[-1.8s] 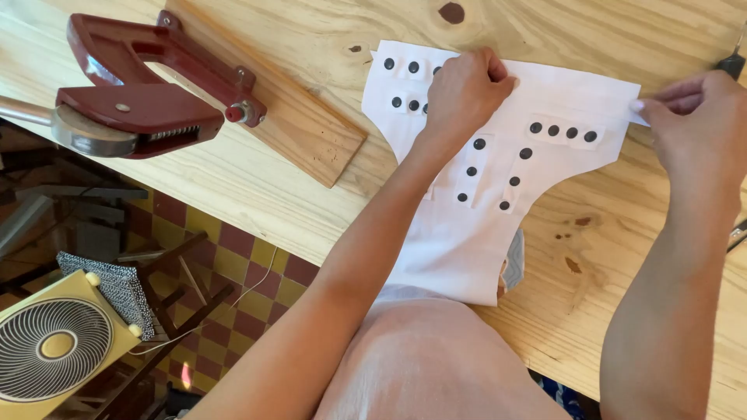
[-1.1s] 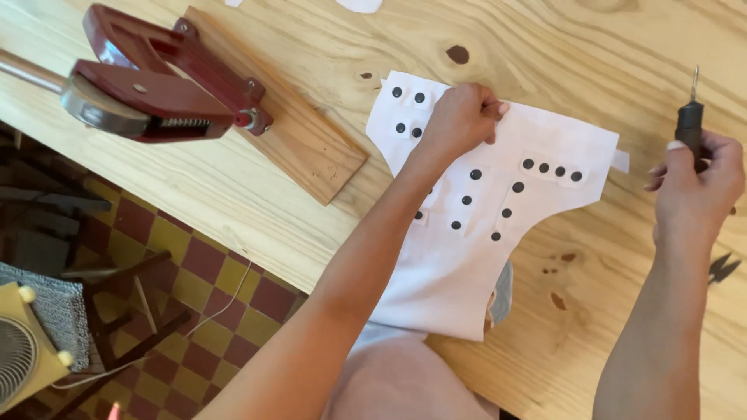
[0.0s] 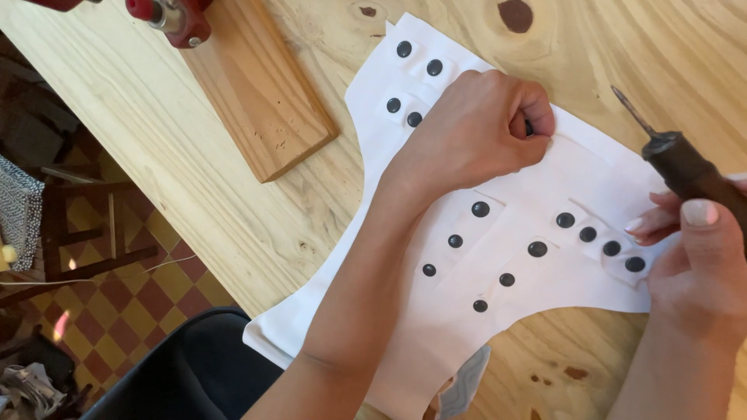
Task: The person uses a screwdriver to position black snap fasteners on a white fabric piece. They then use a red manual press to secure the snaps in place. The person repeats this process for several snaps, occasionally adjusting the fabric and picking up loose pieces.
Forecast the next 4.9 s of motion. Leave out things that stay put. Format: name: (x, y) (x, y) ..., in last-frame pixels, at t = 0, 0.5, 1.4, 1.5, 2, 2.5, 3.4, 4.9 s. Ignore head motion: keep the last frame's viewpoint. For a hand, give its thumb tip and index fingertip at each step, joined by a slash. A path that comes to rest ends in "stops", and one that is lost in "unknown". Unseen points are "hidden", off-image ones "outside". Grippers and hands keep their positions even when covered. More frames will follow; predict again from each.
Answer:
white fabric piece with black snaps: (490, 233) (480, 238) (484, 236) (482, 235) (485, 236) (491, 229) (496, 219) (496, 229)
black-handled awl (screwdriver): (689, 173) (661, 195) (645, 201) (644, 202) (641, 207) (624, 227) (589, 234) (597, 242)
left hand: (527, 142)/(532, 151) (518, 142)/(523, 152) (518, 141)/(552, 153) (523, 147)/(560, 148) (549, 138)/(531, 140) (530, 145)/(543, 154) (519, 150)/(538, 148) (545, 139)/(548, 148)
right hand: (703, 207)/(715, 182) (693, 206)/(693, 191) (658, 203)/(676, 204) (657, 207)/(676, 204) (651, 204)/(670, 206) (616, 226)/(650, 230) (568, 236)/(602, 245) (576, 241)/(616, 251)

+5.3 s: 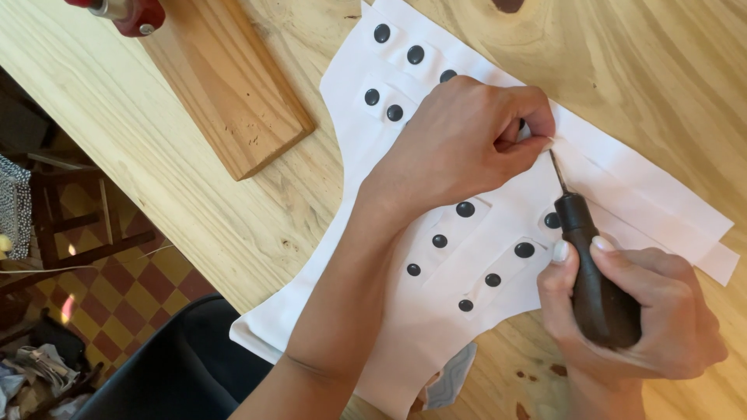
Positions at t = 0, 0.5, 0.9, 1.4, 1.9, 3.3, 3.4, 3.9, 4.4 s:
white fabric piece with black snaps: (479, 233) (476, 233) (476, 235) (475, 236) (473, 236) (454, 257) (460, 260) (468, 246) (474, 253)
black-handled awl (screwdriver): (584, 245) (586, 247) (585, 243) (603, 241) (622, 235) (647, 239) (640, 243) (619, 231) (617, 237)
left hand: (535, 140)/(533, 146) (506, 144)/(538, 156) (525, 132)/(536, 147) (541, 134)/(536, 147) (546, 133)/(541, 149) (681, 152)/(708, 152) (673, 169)/(705, 173) (661, 156)/(674, 167) (697, 160)/(685, 181)
right hand: (565, 243)/(606, 256) (568, 241)/(607, 258) (569, 241)/(608, 257) (593, 239)/(632, 254) (624, 227)/(650, 246) (625, 243)/(684, 264) (619, 245)/(686, 228) (613, 234)/(677, 161) (617, 238)/(677, 182)

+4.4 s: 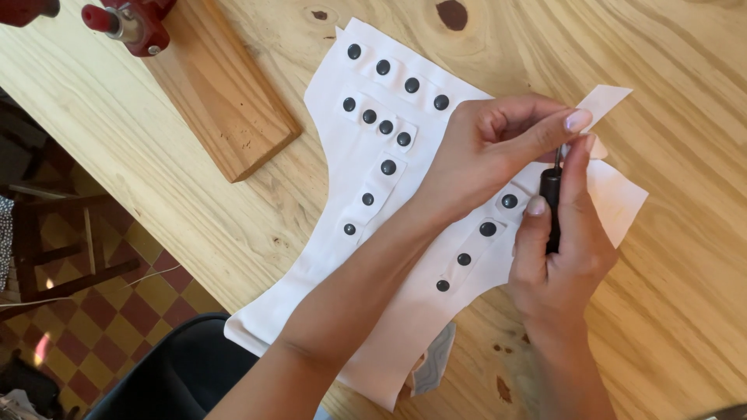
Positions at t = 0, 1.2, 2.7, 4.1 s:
left hand: (583, 118)/(585, 140) (562, 122)/(567, 144) (550, 130)/(555, 154) (563, 128)/(555, 163)

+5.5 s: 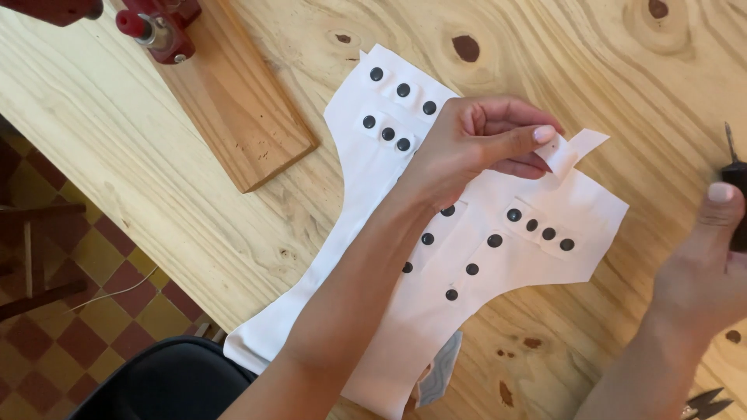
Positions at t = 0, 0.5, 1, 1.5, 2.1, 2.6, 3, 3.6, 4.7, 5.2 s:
white fabric piece with black snaps: (453, 236) (449, 224) (458, 239) (476, 202) (461, 227) (463, 224) (457, 222) (464, 224) stops
black snap cap: hidden hidden hidden hidden outside (556, 145) (533, 147) (552, 145) (556, 164) (516, 176)
left hand: (549, 134)/(556, 132) (527, 118)/(531, 117) (506, 161)/(519, 144) (510, 156)/(515, 152) (508, 142)/(523, 138) (509, 125)/(534, 116) (518, 130)/(540, 120) (542, 131)/(552, 124) (534, 137)/(547, 153) (497, 138)/(503, 124)
right hand: (732, 188)/(744, 180) (621, 181)/(623, 160) (664, 226)/(659, 193) outside outside (565, 138)/(572, 143) (541, 149)/(548, 146) (564, 142)/(563, 147) (579, 163)/(571, 170) (544, 173)/(530, 177)

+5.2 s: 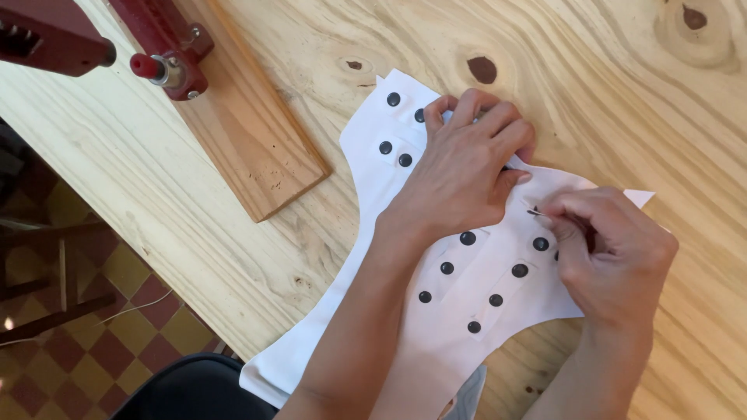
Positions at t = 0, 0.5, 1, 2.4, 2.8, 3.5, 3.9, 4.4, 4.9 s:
white fabric piece with black snaps: (479, 262) (477, 263) (479, 262) (482, 268) (481, 266) (481, 263) (485, 256) (514, 208) (482, 260)
black snap cap: (535, 211) (533, 193) (535, 190) (545, 201) (546, 197) hidden hidden hidden hidden
left hand: (512, 172)/(518, 159) (509, 172)/(528, 160) (506, 177)/(527, 167) (539, 206)/(527, 199) (537, 187)/(526, 193) (540, 195)/(545, 187) (560, 193)/(560, 189) (547, 180)/(558, 190) (547, 192)/(540, 204)
right hand: (566, 209)/(550, 214) (552, 188)/(553, 188) (540, 195)/(559, 177) (560, 199)/(586, 203) (558, 201)/(580, 181) (566, 203)/(566, 205) outside outside (735, 257)/outside

